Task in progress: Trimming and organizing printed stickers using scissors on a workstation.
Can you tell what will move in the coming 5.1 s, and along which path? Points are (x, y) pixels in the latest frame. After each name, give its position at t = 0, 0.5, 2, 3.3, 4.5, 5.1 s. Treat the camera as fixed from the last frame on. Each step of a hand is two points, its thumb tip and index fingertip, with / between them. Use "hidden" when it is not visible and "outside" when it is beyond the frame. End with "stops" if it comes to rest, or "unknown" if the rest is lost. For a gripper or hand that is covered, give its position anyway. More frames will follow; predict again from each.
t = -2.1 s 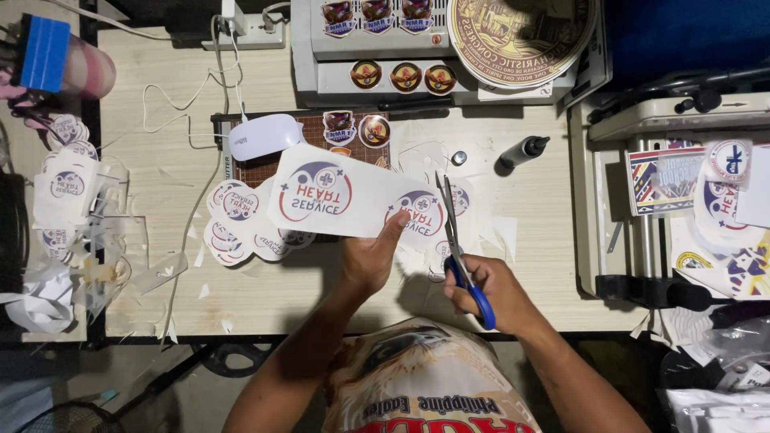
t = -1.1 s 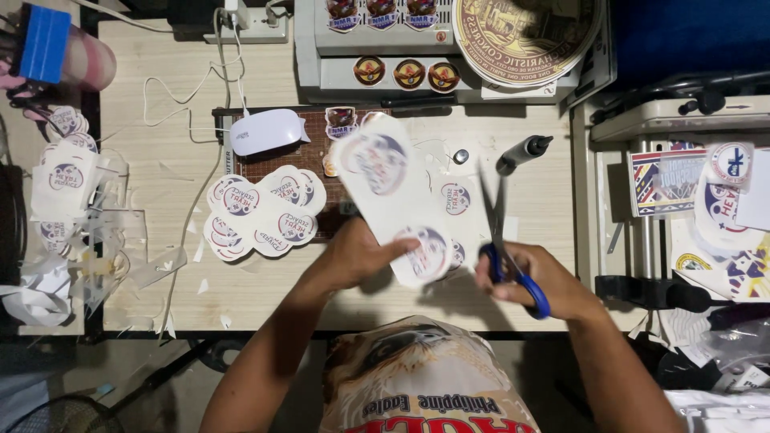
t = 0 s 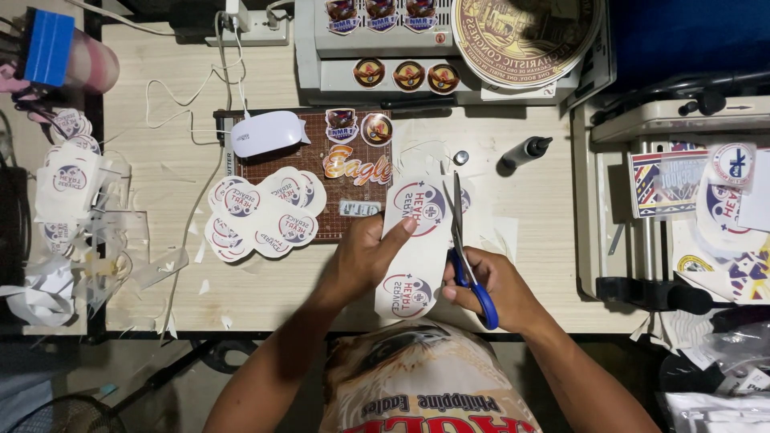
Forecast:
blue-handled scissors: (460, 250) (467, 254) (491, 272) (526, 209) (458, 252) (471, 264)
white two-logo sticker strip: (413, 249) (410, 254) (390, 271) (405, 238) (371, 214) (364, 194)
left hand: (412, 225)/(417, 240) (409, 225)/(417, 239) (408, 243)/(399, 260) (417, 252)/(435, 238) (415, 228)/(419, 214) (409, 227)/(413, 216)
right hand: (445, 292)/(448, 282) (461, 293)/(465, 291) (499, 322)/(503, 308) (483, 231)/(488, 223) (442, 295)/(447, 288) (478, 307)/(474, 299)

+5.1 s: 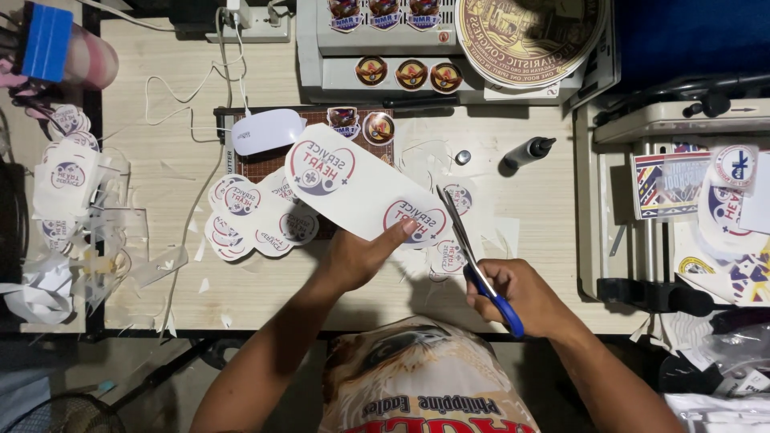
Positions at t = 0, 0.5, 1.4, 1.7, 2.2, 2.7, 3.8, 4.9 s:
blue-handled scissors: (472, 263) (493, 259) (457, 246) (458, 247) (467, 253) (489, 264) (495, 262) (495, 251)
white two-logo sticker strip: (365, 192) (372, 193) (407, 245) (410, 249) (403, 253) (389, 266) (397, 292) (391, 289)
left hand: (409, 226)/(413, 215) (413, 231)/(411, 223) (409, 218)/(415, 225) (416, 222)/(419, 232) (413, 224)/(417, 232) (411, 240)/(405, 250) (424, 269)/(408, 276) (419, 265)/(413, 274)
right hand: (478, 306)/(474, 299) (491, 307)/(491, 294) (441, 292)/(445, 278) (442, 291)/(447, 279) (464, 296)/(465, 289) (496, 306)/(503, 300) (513, 307)/(512, 287) (504, 301)/(513, 283)

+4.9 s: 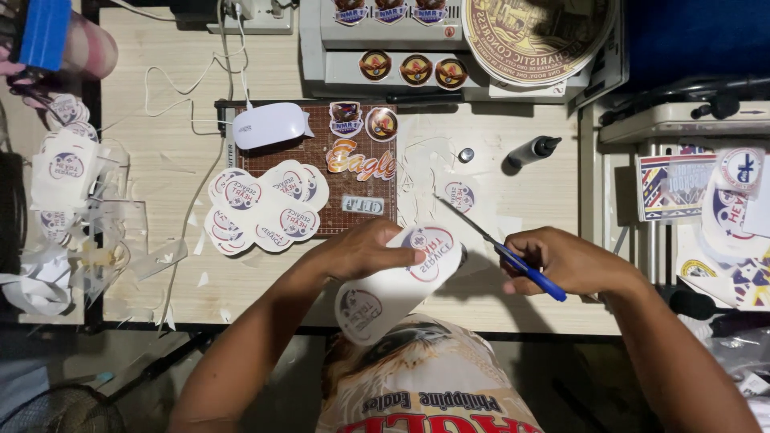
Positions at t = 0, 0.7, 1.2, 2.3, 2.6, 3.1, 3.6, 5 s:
blue-handled scissors: (498, 247) (475, 233) (508, 223) (519, 208) (493, 217) (469, 235) (447, 243) (475, 255)
white two-logo sticker strip: (395, 284) (253, 214) (269, 198) stops
white two-logo sticker strip: (456, 223) (456, 223) (456, 223) (476, 235) (447, 247) (376, 197) (362, 191) (363, 180)
left hand: (421, 260)/(415, 269) (249, 202)/(231, 193) (419, 261)/(423, 254) (463, 285)/(456, 256) (446, 272)/(458, 253) (420, 223)/(421, 209) (418, 209)/(418, 194) (419, 220)/(421, 203)
right hand: (506, 297)/(516, 279) (467, 264)/(481, 261) (493, 243)/(499, 247) (493, 241)/(499, 243) (472, 256)/(474, 246) (450, 269)/(450, 258) (430, 287)/(431, 274) (473, 291)/(478, 292)

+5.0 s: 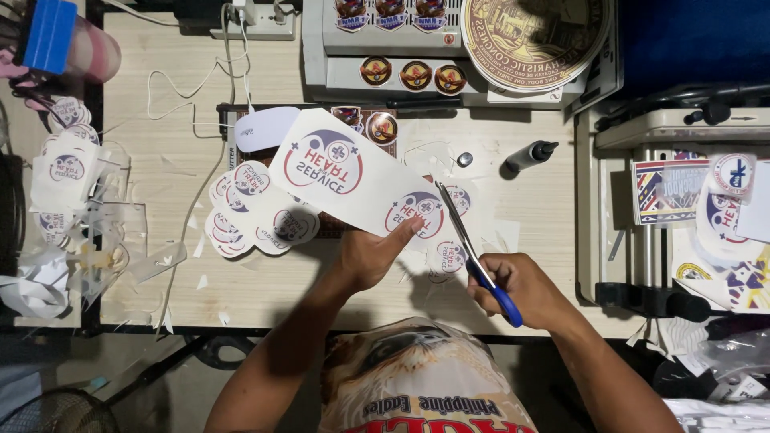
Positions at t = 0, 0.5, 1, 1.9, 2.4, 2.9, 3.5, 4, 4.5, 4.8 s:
blue-handled scissors: (474, 259) (500, 240) (462, 241) (461, 249) (479, 259) (500, 265) (488, 218) (471, 229) (449, 252) (450, 252)
white two-logo sticker strip: (363, 184) (390, 198) (420, 241) (411, 246) (399, 251) (384, 263) (400, 292) (380, 207) (362, 205) (362, 206)
left hand: (419, 223)/(420, 207) (420, 252)/(421, 240) (405, 206)/(418, 213) (403, 211)/(398, 232) (401, 214)/(382, 235) (401, 223)/(394, 239) (399, 234)/(421, 244) (428, 233)/(432, 226) (417, 222)/(420, 214) (419, 223)/(424, 217)
right hand: (472, 294)/(477, 295) (490, 287)/(485, 269) (444, 280)/(450, 275) (446, 290)/(449, 282) (476, 294)/(482, 293) (508, 304)/(510, 297) (466, 254)/(470, 251) (446, 263)/(446, 258) (429, 293)/(431, 284) (429, 292)/(434, 286)

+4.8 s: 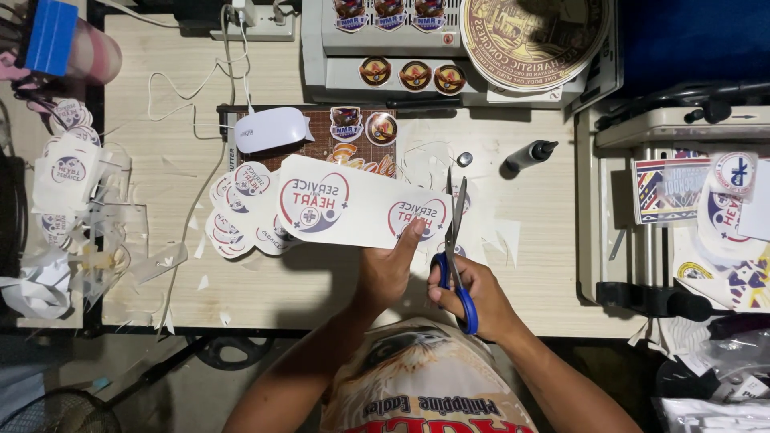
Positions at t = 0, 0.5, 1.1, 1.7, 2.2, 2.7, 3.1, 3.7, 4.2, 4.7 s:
blue-handled scissors: (450, 253) (461, 259) (484, 271) (475, 235) (457, 252) (458, 252) (468, 258) (496, 271) (495, 268) (489, 267)
white two-logo sticker strip: (362, 207) (364, 195) (369, 187) (422, 228) (412, 248) (415, 255) (405, 259) (388, 277) (396, 292) (397, 297)
left hand: (419, 224)/(424, 218) (415, 228)/(420, 220) (409, 235)/(412, 231) (426, 254)/(433, 246) (412, 226)/(419, 239) (417, 233)/(423, 249) (413, 238)/(415, 251) (408, 252)/(403, 266) (417, 273)/(401, 286) (419, 275)/(407, 286)
right hand: (429, 293)/(435, 287) (456, 301)/(456, 295) (492, 312)/(488, 305) (448, 275)/(455, 273) (443, 296)/(445, 283) (440, 294)/(448, 288) (466, 300)/(467, 295) (503, 311)/(509, 305) (503, 319)/(506, 299) (503, 316)/(507, 297)

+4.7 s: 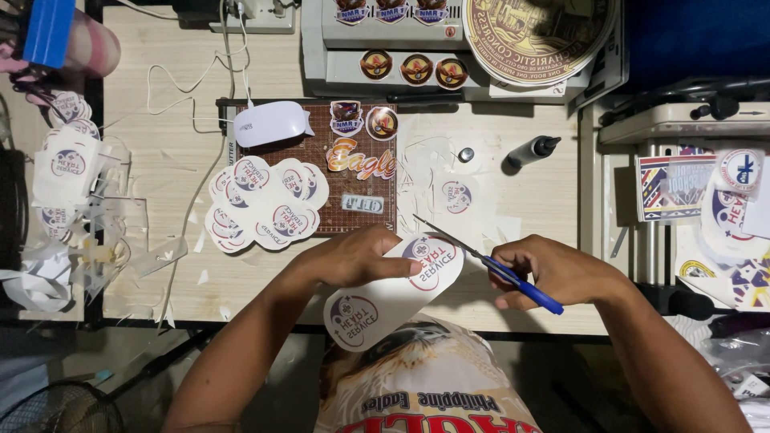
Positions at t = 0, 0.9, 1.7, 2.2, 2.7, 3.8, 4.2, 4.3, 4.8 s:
blue-handled scissors: (487, 261) (490, 250) (495, 234) (512, 226) (511, 229) (482, 215) (452, 253) stops
white two-logo sticker strip: (393, 291) (386, 281) (259, 210) stops
white two-logo sticker strip: (454, 225) (454, 225) (454, 225) (454, 225) (455, 223) (432, 240) (367, 195) (367, 197) (369, 201)
left hand: (417, 270)/(404, 280) (404, 253)/(407, 257) (265, 199)/(220, 180) (450, 274)/(458, 258) (449, 263)/(451, 260) (450, 264)/(454, 240) (415, 217)/(414, 202) (414, 217)/(413, 201) (420, 222)/(421, 208)
right hand: (501, 310)/(506, 292) (496, 298)/(503, 283) (481, 256)/(495, 261) (492, 241)/(498, 248) (490, 245)/(498, 253) (459, 251)/(466, 237) (435, 295)/(436, 278) stops

